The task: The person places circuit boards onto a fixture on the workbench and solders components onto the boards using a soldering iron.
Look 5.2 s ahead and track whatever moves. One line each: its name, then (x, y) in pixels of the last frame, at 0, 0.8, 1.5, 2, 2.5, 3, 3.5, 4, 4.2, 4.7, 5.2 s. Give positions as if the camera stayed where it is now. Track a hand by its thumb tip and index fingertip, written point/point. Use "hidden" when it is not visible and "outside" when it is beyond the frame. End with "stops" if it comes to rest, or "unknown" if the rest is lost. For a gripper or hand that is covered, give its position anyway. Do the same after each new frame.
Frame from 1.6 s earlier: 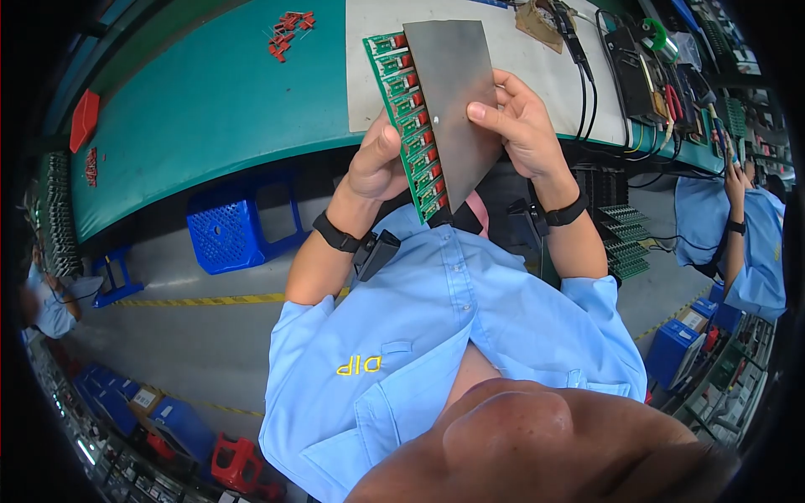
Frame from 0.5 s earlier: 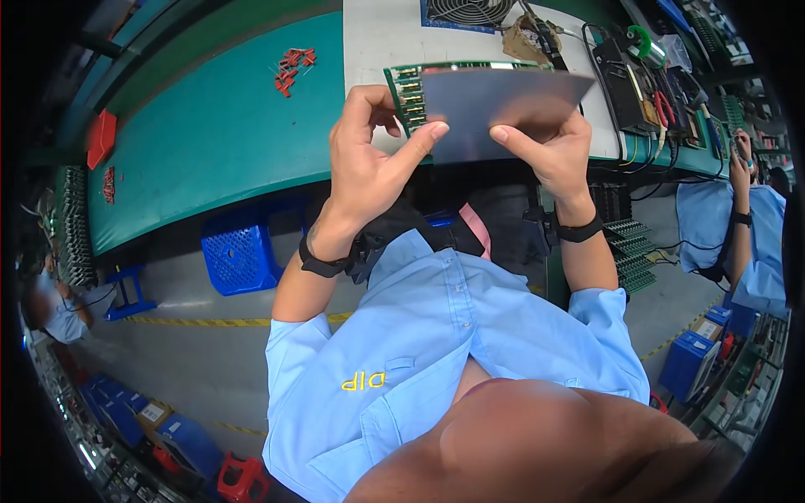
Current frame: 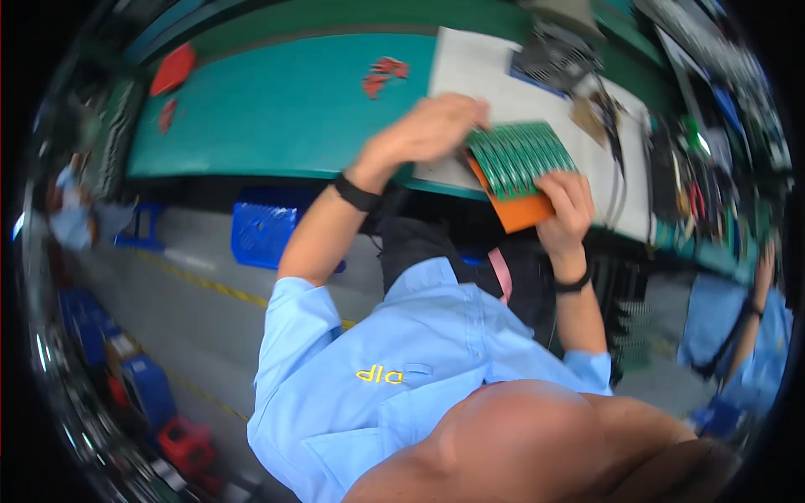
green circuit board panel: (521, 158) (507, 131) (531, 137) (530, 142) stops
orange and gray fixture plate: (519, 210) (478, 177) (516, 182) stops
black soldering iron: (610, 119) (610, 119) (641, 165) (641, 175) (617, 169) (613, 168) (613, 170) (615, 169) (612, 170) (615, 171) (609, 168)
left hand: (483, 115)/(482, 124) (488, 145)/(479, 102) (519, 152)/(529, 99) (545, 148)/(551, 120) stops
right hand: (538, 192)/(541, 177) (488, 189)/(503, 161) (630, 173)/(634, 158) (624, 201)/(638, 186) (585, 208)/(598, 186) (583, 207)/(595, 184) (584, 207)/(596, 185) (585, 209)/(598, 187) (583, 207)/(595, 185) (588, 209)/(603, 187) (579, 206)/(591, 183)

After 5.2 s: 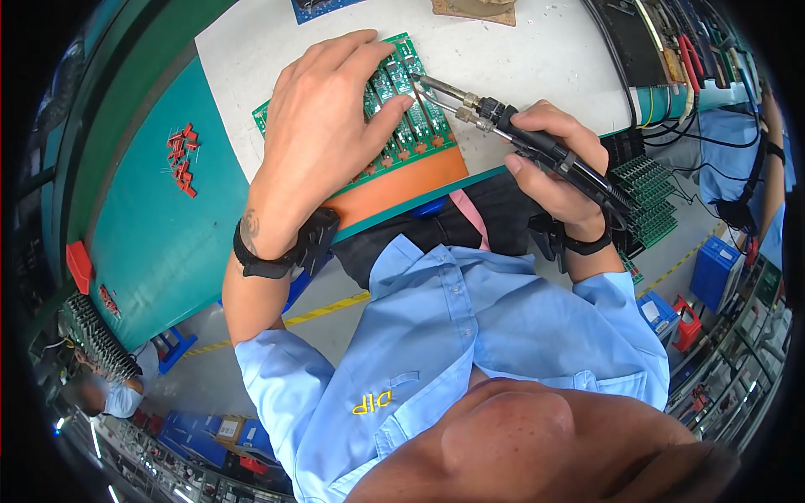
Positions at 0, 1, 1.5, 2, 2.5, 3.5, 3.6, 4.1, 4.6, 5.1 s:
green circuit board panel: (374, 107) (372, 106) (362, 108) (360, 110) stops
black soldering iron: (531, 140) (533, 136) (519, 141) (510, 138) (515, 137) (571, 71) (572, 80) (566, 94) (560, 109) (515, 144)
left hand: (397, 96)/(387, 46) (396, 97)/(381, 50) (385, 101)/(369, 52) unknown
right hand: (509, 159)/(513, 118) (511, 159)/(518, 117) (498, 163)/(501, 120) (490, 160)/(489, 117) (492, 157)/(493, 117) (526, 91)/(543, 53) (530, 100)/(550, 62) unknown

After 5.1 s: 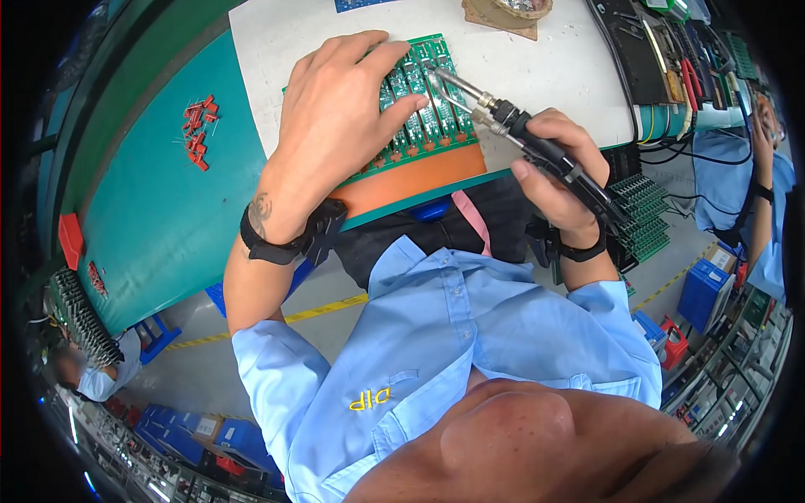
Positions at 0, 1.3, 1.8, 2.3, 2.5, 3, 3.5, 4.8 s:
black soldering iron: (536, 143) (513, 142) (514, 141) (514, 140) (515, 140) (521, 140) (515, 139) (501, 139)
right hand: (515, 164)/(531, 118) (493, 161)/(495, 120) unknown

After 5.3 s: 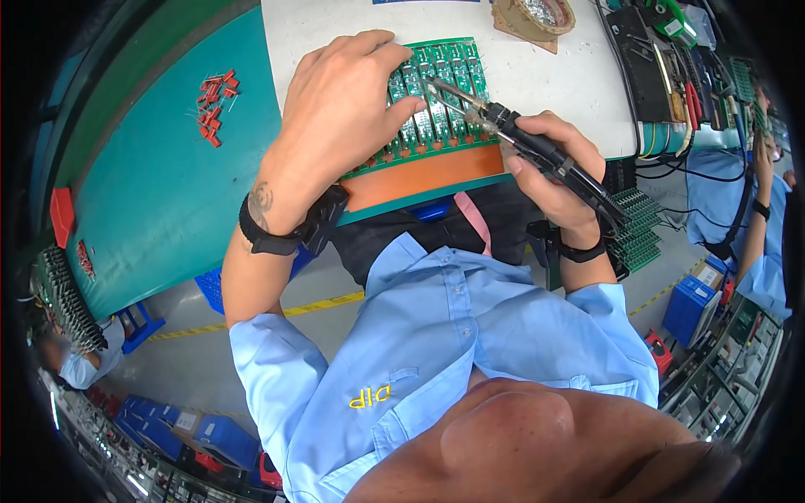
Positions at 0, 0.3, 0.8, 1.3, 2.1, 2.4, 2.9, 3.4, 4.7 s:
black soldering iron: (531, 143) (536, 149) (515, 144) (511, 142) (506, 144) (496, 142) (498, 141) (513, 141) (497, 140)
left hand: (410, 96)/(399, 53) (406, 96)/(396, 52) (391, 102)/(387, 54) unknown
right hand: (509, 160)/(516, 120) (513, 166)/(522, 125) (495, 160)/(497, 121) (491, 159)/(492, 121) (487, 161)/(489, 121) (480, 159)/(477, 118) (481, 160)/(481, 119) (493, 164)/(497, 122) (478, 156)/(478, 117)

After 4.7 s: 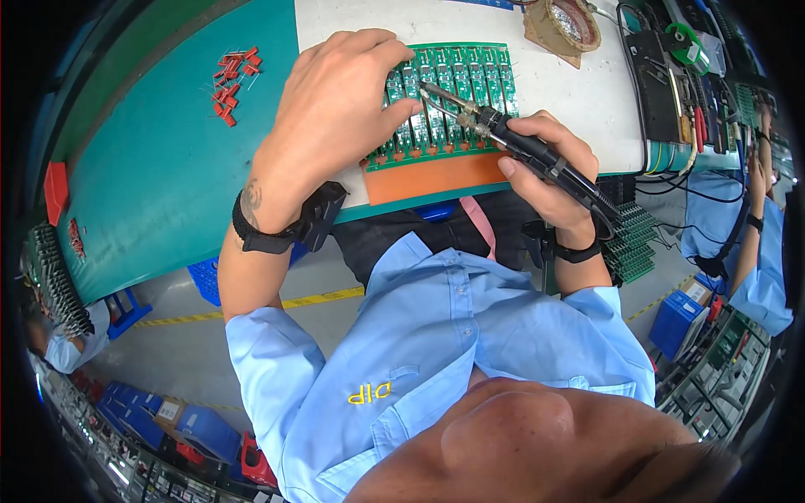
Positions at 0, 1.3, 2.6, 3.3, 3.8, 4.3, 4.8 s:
black soldering iron: (525, 147) (512, 145) (503, 149) (497, 146) (577, 128) (541, 148) (483, 145)
right hand: (504, 160)/(508, 122) (493, 158)/(496, 119) (482, 166)/(485, 126) (476, 163)/(478, 121) (544, 135)/(567, 93) (516, 162)/(540, 115) (463, 163)/(464, 121)

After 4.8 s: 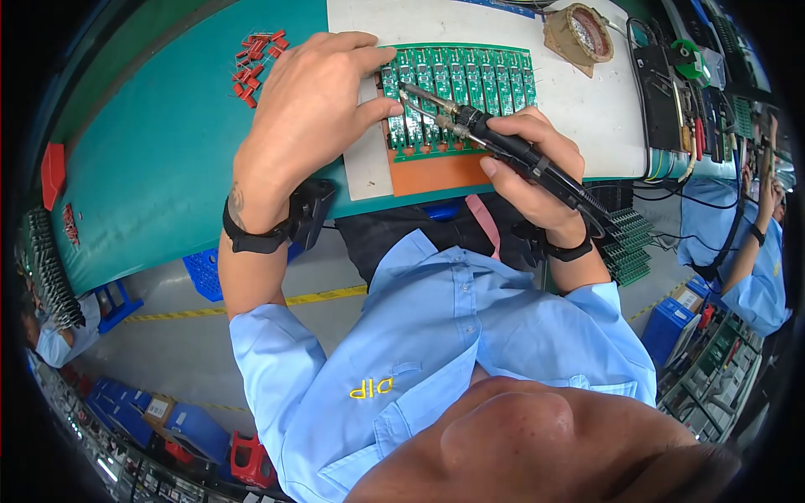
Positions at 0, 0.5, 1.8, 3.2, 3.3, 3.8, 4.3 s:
green circuit board panel: (455, 98) hidden (492, 102) (459, 98) (460, 97) stops
orange and gray fixture plate: (453, 174) hidden (437, 178) (448, 179) (448, 179) (446, 179) (382, 115)
black soldering iron: (506, 145) (503, 144) (612, 137) (587, 195) (588, 195) (606, 179) (613, 135)
right hand: (484, 161)/(490, 121) (485, 161)/(489, 121) (587, 114)/(611, 92) (564, 198)/(580, 171) (564, 199)/(580, 171) (582, 177)/(600, 150) (582, 120)/(607, 95)

